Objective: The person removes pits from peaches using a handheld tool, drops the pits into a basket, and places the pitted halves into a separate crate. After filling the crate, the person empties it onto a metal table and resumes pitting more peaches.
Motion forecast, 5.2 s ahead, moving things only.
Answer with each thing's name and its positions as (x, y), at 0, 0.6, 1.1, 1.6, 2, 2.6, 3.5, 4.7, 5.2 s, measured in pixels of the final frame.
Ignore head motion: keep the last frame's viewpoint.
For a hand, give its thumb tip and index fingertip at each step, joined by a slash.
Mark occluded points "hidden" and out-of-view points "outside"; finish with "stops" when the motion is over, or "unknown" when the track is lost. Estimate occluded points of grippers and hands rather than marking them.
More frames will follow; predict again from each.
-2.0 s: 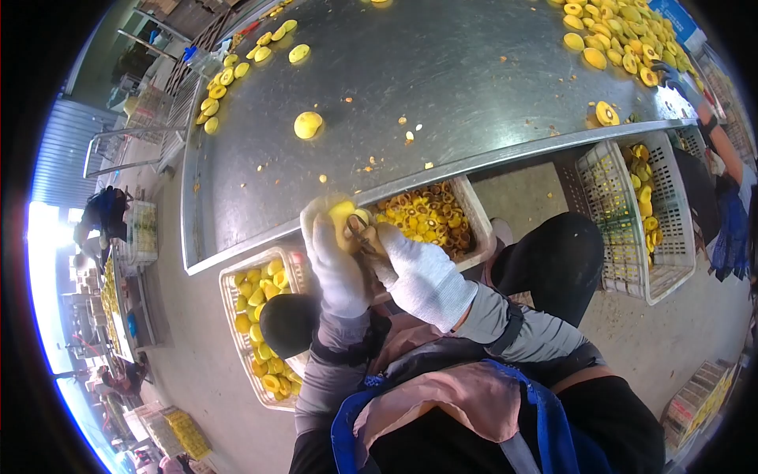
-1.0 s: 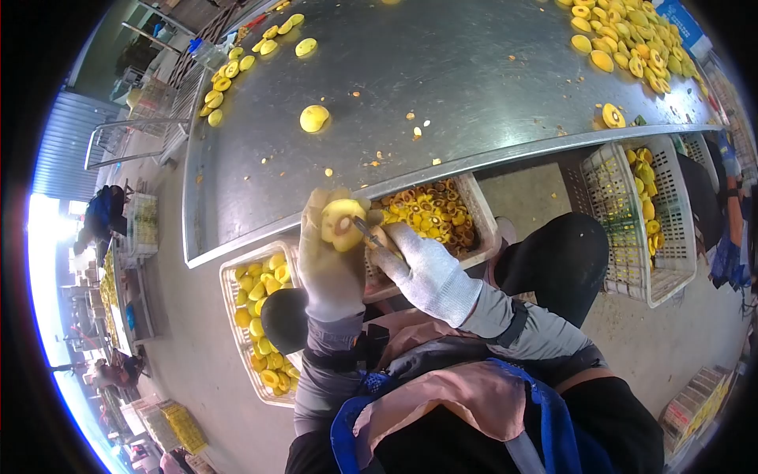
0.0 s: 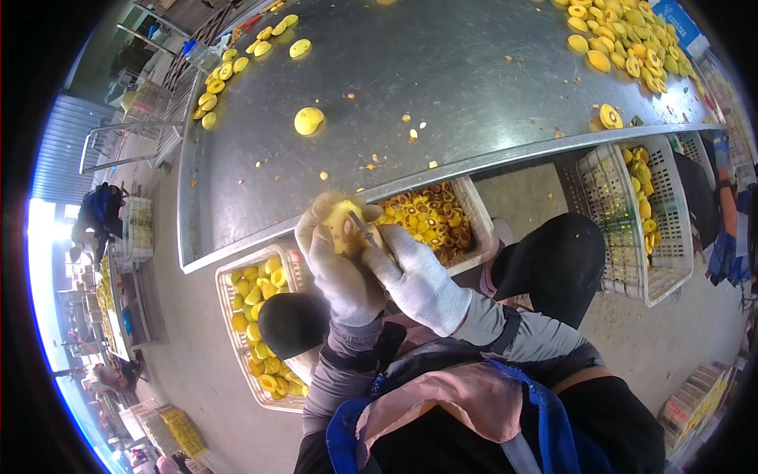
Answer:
metal pitting tool with wooden handle: (367, 235) (366, 251) (368, 257) (366, 252) (368, 269) (381, 263) (373, 187) (366, 242) (373, 256)
yellow peach half: (345, 224) (350, 230) (351, 237) (350, 233) (359, 247) (237, 318) hidden hidden hidden
yellow peach half: (309, 121) (309, 121) (309, 121) (309, 121) (309, 121) (309, 121) (336, 167) (348, 231) (352, 231)
left hand: (320, 231)/(327, 201) (320, 223)/(341, 208) (325, 225)/(351, 217) (327, 221)/(348, 216) (339, 231)/(359, 231) (220, 300)/(232, 296) (299, 146)/(336, 139) (318, 206)/(350, 205) (342, 215)/(361, 207)
right hand: (367, 253)/(369, 238) (364, 270)/(373, 242) (364, 271)/(365, 246) (367, 269)/(372, 250) (367, 269)/(362, 277) (384, 277)/(383, 256) (382, 207)/(386, 186) (373, 261)/(377, 230) (383, 247)/(365, 268)

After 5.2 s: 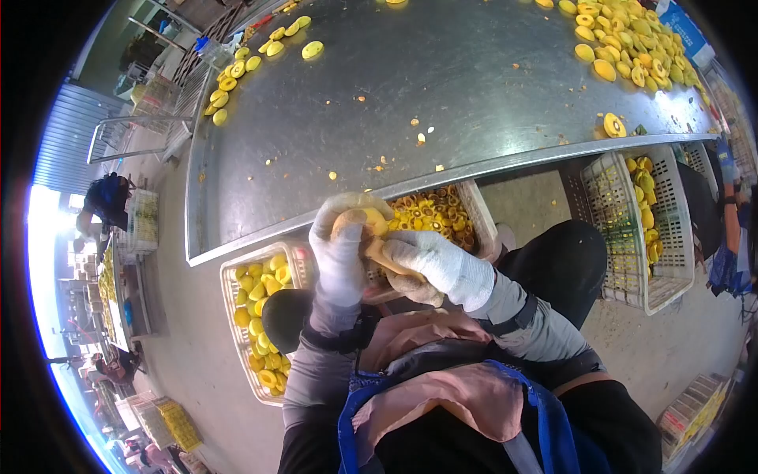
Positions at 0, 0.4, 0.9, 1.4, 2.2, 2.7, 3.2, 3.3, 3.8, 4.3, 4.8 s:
metal pitting tool with wooden handle: (379, 252) (386, 255) (299, 309) (356, 266) (399, 258) hidden hidden hidden outside (181, 380) (117, 266)
yellow peach half: (360, 228) (278, 290) (275, 305) hidden hidden hidden hidden hidden hidden hidden hidden
left hand: (351, 212)/(369, 205) (261, 269)/(276, 264) (236, 281)/(278, 273) (271, 283)/(271, 262) (324, 227)/(324, 213) (348, 205)/(343, 188) (172, 394)/(182, 387) (171, 429)/(185, 423) outside outside (108, 353)/(112, 355)
right hand: (389, 244)/(371, 264) (390, 270)/(378, 247) (334, 319)/(298, 294) (370, 270)/(336, 249) (408, 266)/(401, 261) (393, 265)/(387, 259) (448, 189)/(449, 181) (540, 195)/(537, 185) outside (183, 400)/(197, 398) (114, 274)/(120, 272)

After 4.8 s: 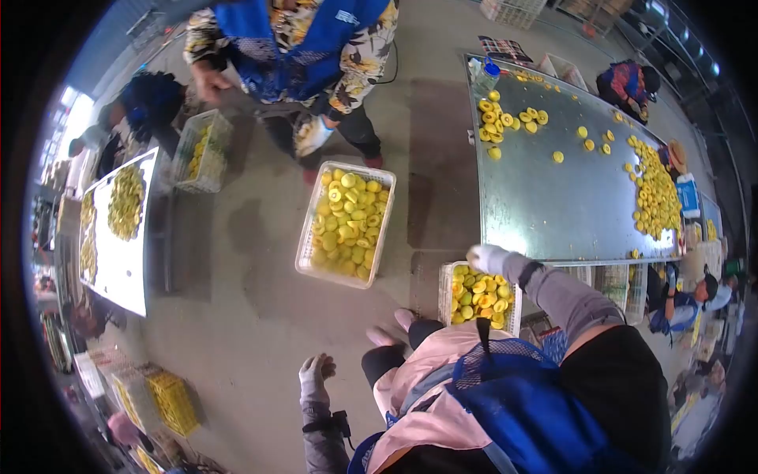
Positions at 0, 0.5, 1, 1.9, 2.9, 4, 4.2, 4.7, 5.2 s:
white plastic crate with red lettering: (346, 224) (348, 223) (355, 238) (471, 147) (552, 158) (613, 136) (626, 136) (521, 83) (389, 108)
left hand: (323, 356)/(327, 358) (315, 280)/(318, 284) (311, 264)/(314, 270) (520, 73)/(519, 76) (563, 72)/(567, 55) (615, 71)/(612, 70) (618, 64)/(613, 62) (467, 10)/(463, 7) (341, 66)/(346, 73)
right hand: (470, 262)/(471, 261) (378, 172)/(382, 168) (374, 171)/(375, 170) (542, 171)/(543, 173) (623, 188)/(619, 189) (667, 173)/(661, 172) (680, 173)/(673, 170) (607, 118)/(601, 122) (445, 111)/(447, 118)

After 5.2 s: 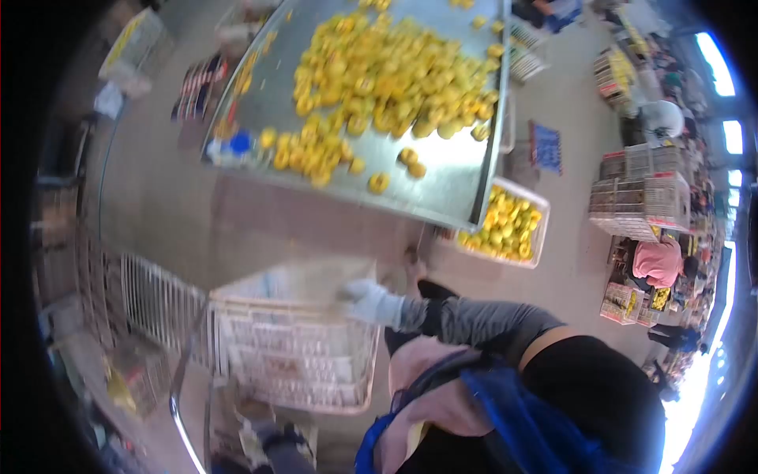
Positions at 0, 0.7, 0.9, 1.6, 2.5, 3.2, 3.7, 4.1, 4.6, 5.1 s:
metal pitting tool with wooden handle: hidden hidden hidden (418, 294) (448, 313) (518, 308) hidden hidden hidden (645, 171)
white plastic crate with red lettering: (298, 338) (337, 275) (343, 256) (343, 250) (352, 226) (412, 225) stops
left hand: (238, 386)/(241, 373) (266, 315)/(266, 309) (309, 301)/(307, 297) (379, 297)/(378, 296) (362, 236)/(348, 233) (390, 292)/(381, 288) (591, 249)/(589, 256) (644, 244)/(641, 247) (625, 219)/(621, 220) (590, 230)/(577, 232)
right hand: (338, 306)/(341, 295) (347, 284)/(352, 275) (351, 307)/(356, 297) (414, 299)/(416, 294) (445, 314)/(445, 314) (517, 311)/(513, 310) (620, 283)/(614, 283) (646, 272)/(642, 271) (668, 233)/(664, 230) (645, 170)/(641, 171)

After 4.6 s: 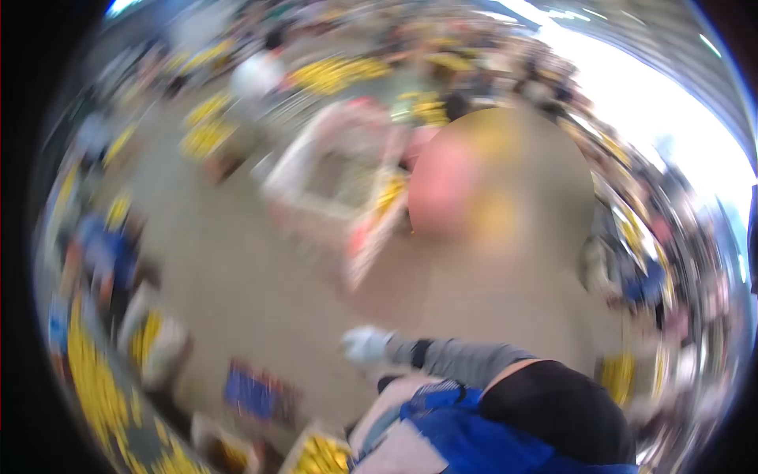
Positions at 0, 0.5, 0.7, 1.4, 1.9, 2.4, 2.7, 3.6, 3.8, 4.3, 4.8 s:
metal pitting tool with wooden handle: hidden (237, 390) (210, 413) (171, 449) (197, 451) (217, 451) (228, 451) (227, 460) stops
left hand: (311, 458)/(314, 456) outside outside outside (213, 466)/(213, 465) (207, 463)/(205, 462) outside (305, 455)/(310, 466) (307, 453)/(310, 465) outside (321, 466)/outside
right hand: (348, 356)/(344, 349) (235, 394)/(239, 394) (208, 417)/(213, 416) (174, 450)/(175, 447) (228, 438)/(230, 435) (236, 432)/(235, 430) (229, 450)/(227, 451) (228, 458)/(228, 462) stops

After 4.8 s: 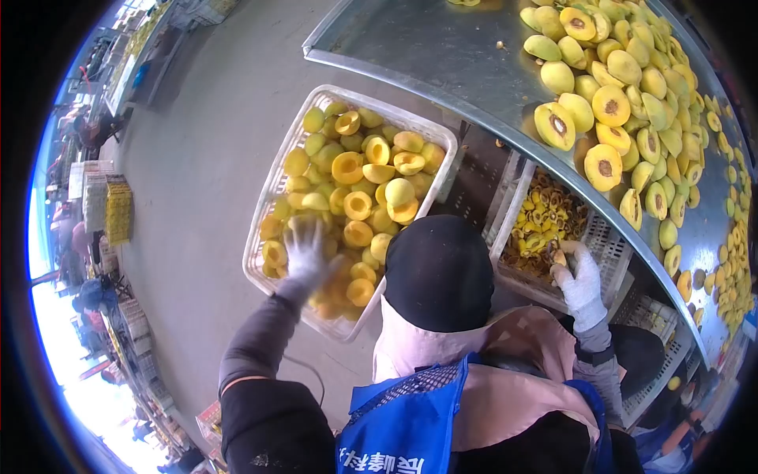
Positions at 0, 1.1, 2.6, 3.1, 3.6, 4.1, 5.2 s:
metal pitting tool with wooden handle: (559, 257) (561, 287) (666, 317) (643, 317) (638, 307) (633, 313) (625, 317)
yellow peach half: (603, 167) (603, 167) (588, 239) (583, 249) (583, 256) (578, 253) (573, 252)
left hand: (341, 258)/(321, 218) (364, 307)/(348, 287) (650, 269)/(654, 265) (646, 306)/(668, 281) (662, 305)/(661, 279) (662, 281)/(655, 271) (647, 300)/(645, 278)
right hand: (558, 268)/(561, 248) (561, 295)/(560, 276) (660, 327)/(662, 302) (635, 337)/(645, 312) (630, 327)/(635, 308) (628, 328)/(632, 314) (624, 334)/(622, 315)

